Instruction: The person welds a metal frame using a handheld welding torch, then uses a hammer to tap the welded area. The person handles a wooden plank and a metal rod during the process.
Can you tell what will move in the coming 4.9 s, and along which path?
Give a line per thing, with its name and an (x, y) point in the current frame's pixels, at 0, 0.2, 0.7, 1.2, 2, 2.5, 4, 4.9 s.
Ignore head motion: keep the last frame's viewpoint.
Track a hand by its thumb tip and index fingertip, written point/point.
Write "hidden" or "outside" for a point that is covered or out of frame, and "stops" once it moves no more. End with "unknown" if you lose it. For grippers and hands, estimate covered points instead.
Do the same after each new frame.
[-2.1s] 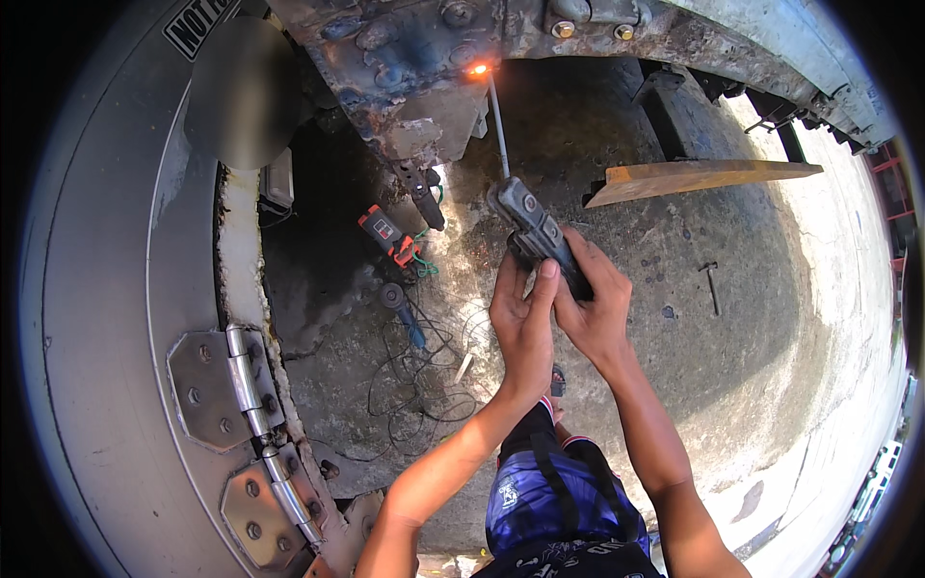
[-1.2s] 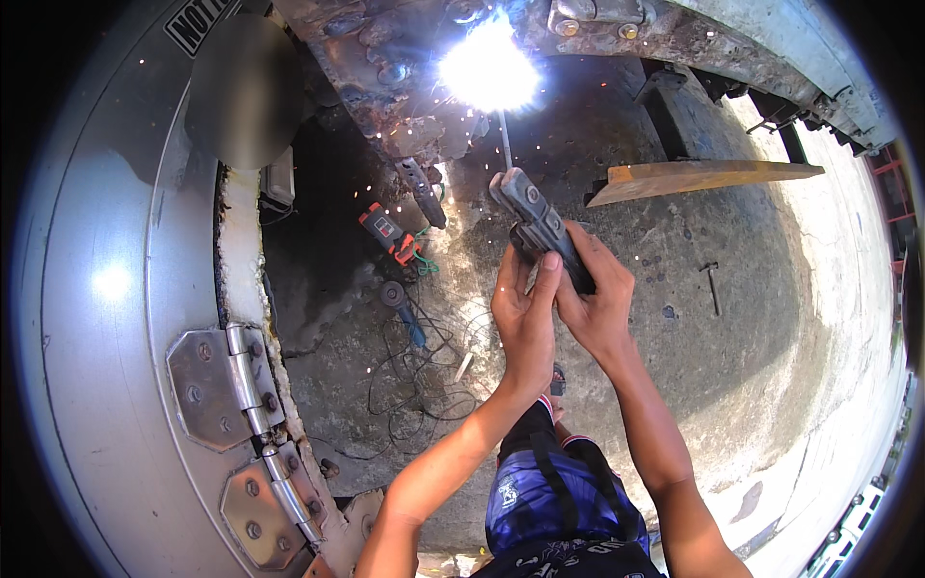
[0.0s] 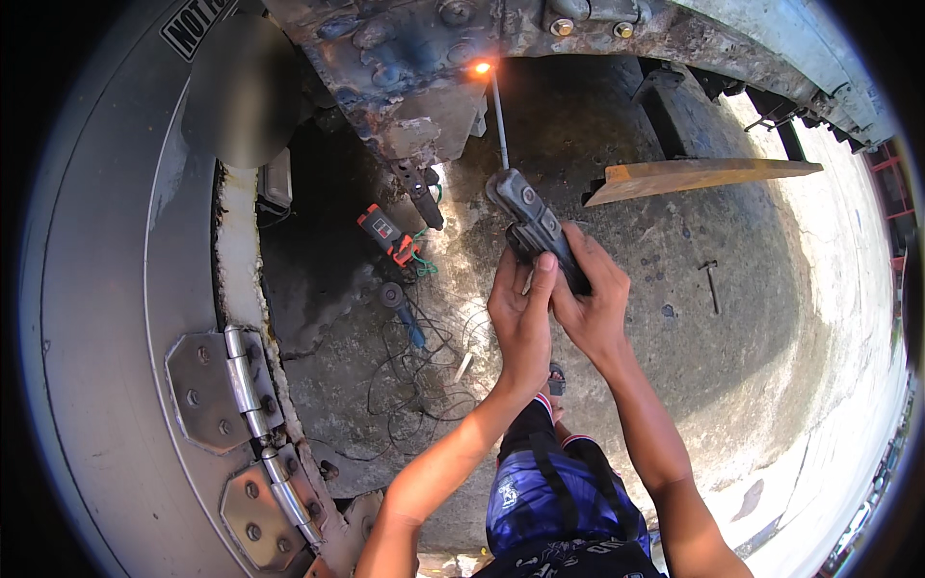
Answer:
black welding electrode holder: (541, 231) (541, 229) (542, 227) (547, 225) (664, 396) (653, 363) (637, 346) (663, 338)
wooden-handled hammer: (711, 283) (711, 283) (711, 283) (711, 283) (711, 283) (711, 283) (710, 289) (738, 313)
left hand: (545, 258)/(540, 231) (543, 254)/(541, 230) (541, 254)/(543, 234) (552, 257)/(546, 235) (608, 389)/(606, 375) (580, 361)/(578, 354) (650, 363)/(640, 368) (675, 359)/(660, 366)
right hand: (546, 269)/(561, 224) (544, 266)/(561, 222) (546, 264)/(557, 217) (551, 265)/(566, 221) (666, 387)/(662, 393) (649, 356)/(644, 359) (703, 320)/(711, 313) (712, 337)/(711, 345)

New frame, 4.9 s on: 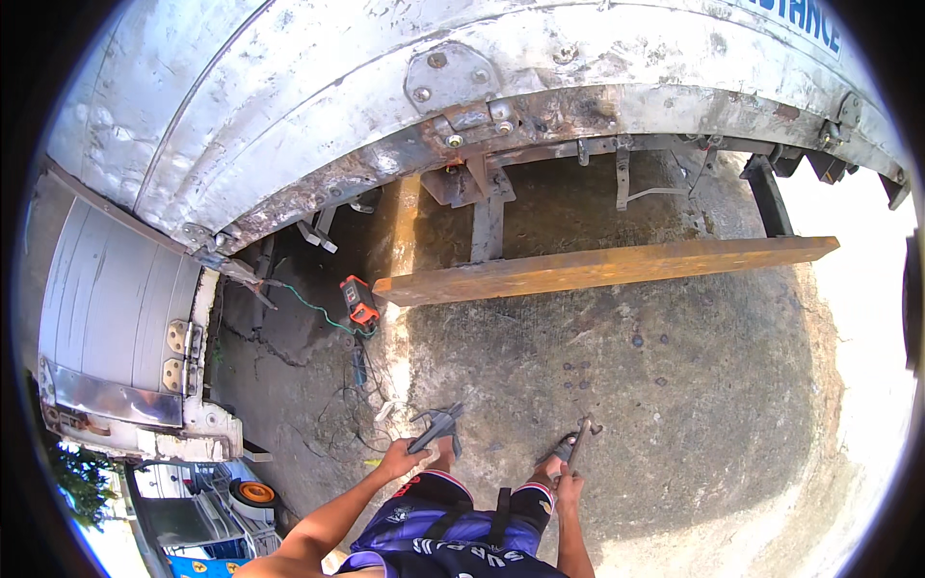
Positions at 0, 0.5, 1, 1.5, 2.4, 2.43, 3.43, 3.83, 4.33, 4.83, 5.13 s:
black welding electrode holder: (431, 432) (373, 407) (327, 427) (330, 428) (328, 418) (325, 414) (332, 403) (315, 395) (294, 368) (297, 377) (280, 360)
wooden-handled hammer: (578, 448) (475, 420) (276, 332) (260, 296) (227, 364) (231, 370) (307, 400) (288, 389) (271, 360) (275, 366) (265, 354)
left hand: (429, 454)/(421, 453) (369, 427)/(370, 425) (320, 440)/(323, 439) (323, 441)/(326, 440) (326, 433)/(328, 440) (325, 429)/(329, 436) (98, 400)/(95, 386) (108, 405)/(108, 398) (258, 428)/(272, 411) (238, 379)/(250, 406) (266, 385)/(286, 388)
right hand: (564, 464)/(562, 472) (481, 428)/(488, 432) (273, 348)/(284, 346) (253, 319)/(248, 299) (250, 385)/(266, 379) (257, 393)/(273, 390) (325, 417)/(335, 420) (308, 412)/(322, 415) (293, 387)/(300, 381) (299, 394)/(305, 387) (283, 382)/(289, 374)

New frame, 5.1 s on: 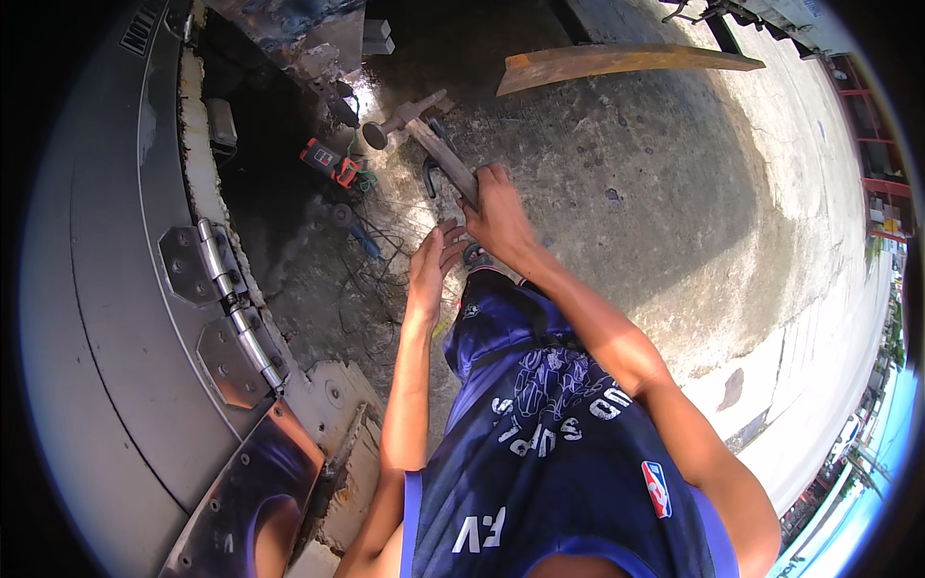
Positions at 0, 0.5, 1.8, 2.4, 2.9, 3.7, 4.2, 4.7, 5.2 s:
black welding electrode holder: (442, 173) (426, 187) (433, 235) (432, 241) (430, 241) stops
wooden-handled hammer: (447, 159) (426, 160) (370, 102) (366, 88) (371, 73) (350, 96) (345, 93) (344, 101) (338, 94)
left hand: (431, 228)/(451, 222) (489, 267)/(452, 206) (439, 246)/(448, 252) (440, 252)/(448, 259) stops
right hand: (464, 205)/(477, 182) (448, 205)/(458, 185) (398, 120)/(421, 90) (391, 108)/(415, 83) (392, 96)/(418, 83) (381, 103)/(403, 84) (377, 106)/(401, 84) (376, 107)/(394, 84) (361, 117)/(386, 97)

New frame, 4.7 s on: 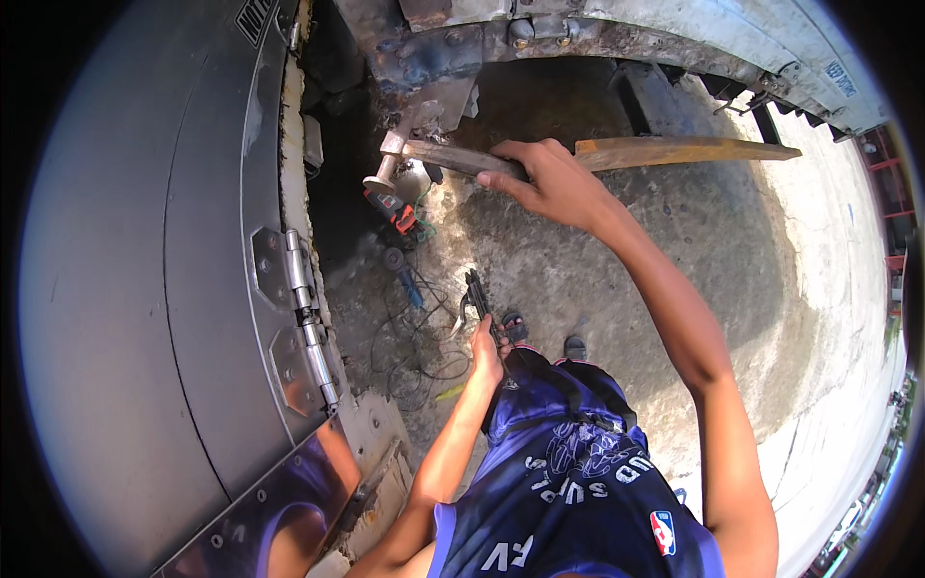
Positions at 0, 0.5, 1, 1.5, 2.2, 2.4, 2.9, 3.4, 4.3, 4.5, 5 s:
wooden-handled hammer: (455, 159) (450, 151) (455, 149) (457, 188) (421, 192) (424, 179) (433, 165) (423, 187) (423, 189) (426, 187) (428, 179)
right hand: (485, 173)/(498, 155) (470, 179)/(489, 164) (473, 175)/(494, 162) (474, 212)/(488, 192) (445, 212)/(456, 188) (443, 208)/(456, 190) (447, 199)/(462, 187) (441, 210)/(460, 196) stops

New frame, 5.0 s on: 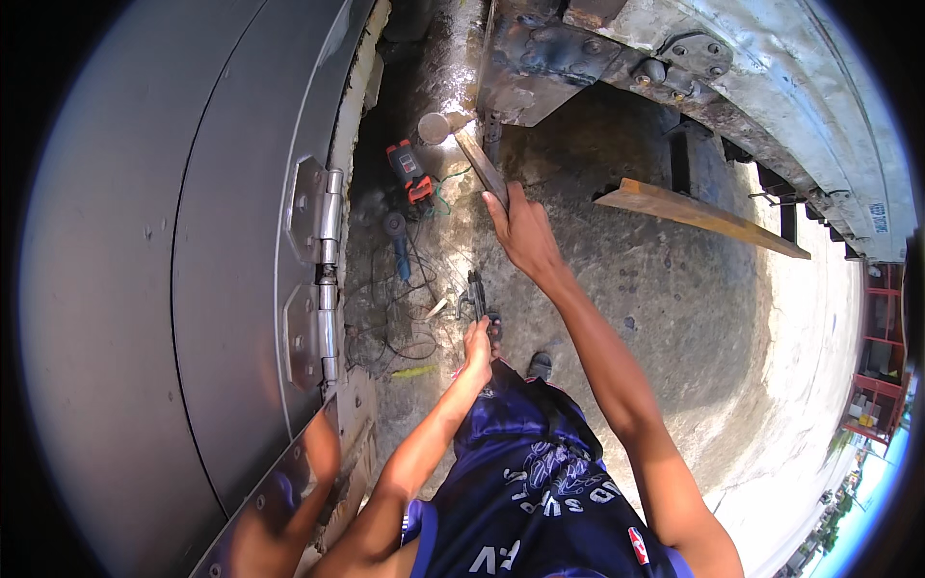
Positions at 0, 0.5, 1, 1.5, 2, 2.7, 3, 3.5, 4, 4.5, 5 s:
black welding electrode holder: (478, 305) (480, 304) (479, 304) (479, 305) (477, 303) (473, 304) (475, 304) (475, 303) (474, 298) (456, 296) (456, 302)
wooden-handled hammer: (481, 166) (479, 159) (504, 147) (542, 141) (543, 142) (544, 144) (547, 144) (538, 135) (572, 286) (560, 235) (576, 156)
left hand: (485, 317)/(491, 322) (486, 317)/(493, 321) (484, 316)/(493, 321) (485, 319)/(491, 324) (483, 316)/(489, 320) (480, 315)/(487, 322) (480, 315)/(487, 321) (481, 313)/(487, 319) (480, 310)/(484, 316) (460, 295)/(464, 299) (463, 305)/(467, 312)
right hand: (486, 198)/(507, 197) (486, 194)/(509, 187) (498, 178)/(518, 173) (548, 171)/(523, 188) (532, 170)/(510, 188) (535, 174)/(518, 190) (537, 174)/(520, 193) (533, 167)/(517, 190) (573, 307)/(574, 317) (567, 269)/(586, 248) (598, 191)/(615, 156)

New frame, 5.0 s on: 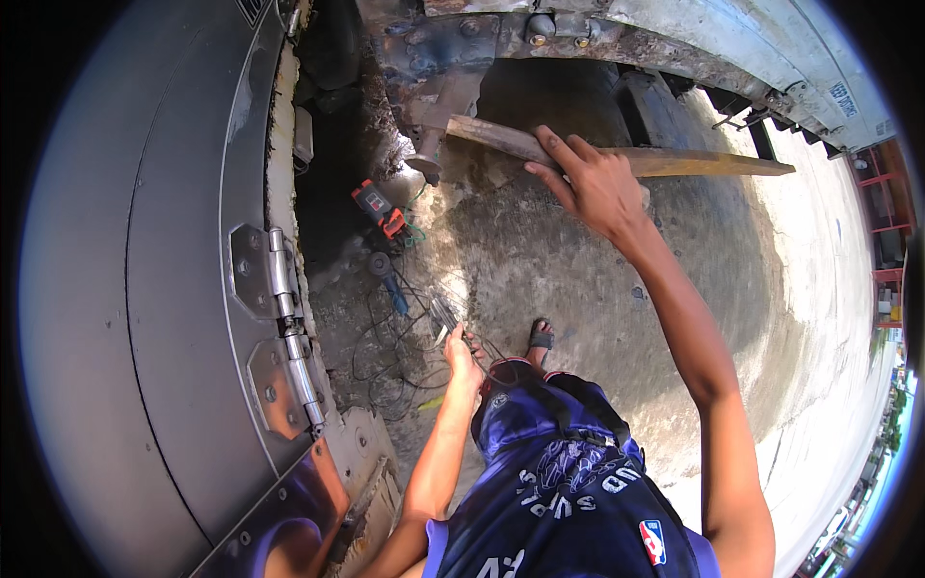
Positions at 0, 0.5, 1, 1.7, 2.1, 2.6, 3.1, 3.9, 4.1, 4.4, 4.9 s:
wooden-handled hammer: (503, 140) (493, 151) (509, 154) (511, 140) (511, 131) (519, 148) (523, 140) (456, 156) (472, 126) (500, 125) (443, 158)
right hand: (537, 167)/(543, 127) (533, 169)/(535, 132) (543, 173)/(541, 135) (542, 166)/(540, 129) (542, 163)/(540, 126) (546, 180)/(553, 141) (545, 168)/(554, 133) (485, 181)/(495, 138) (495, 155)/(506, 121) (512, 158)/(523, 129) (456, 194)/(468, 170)

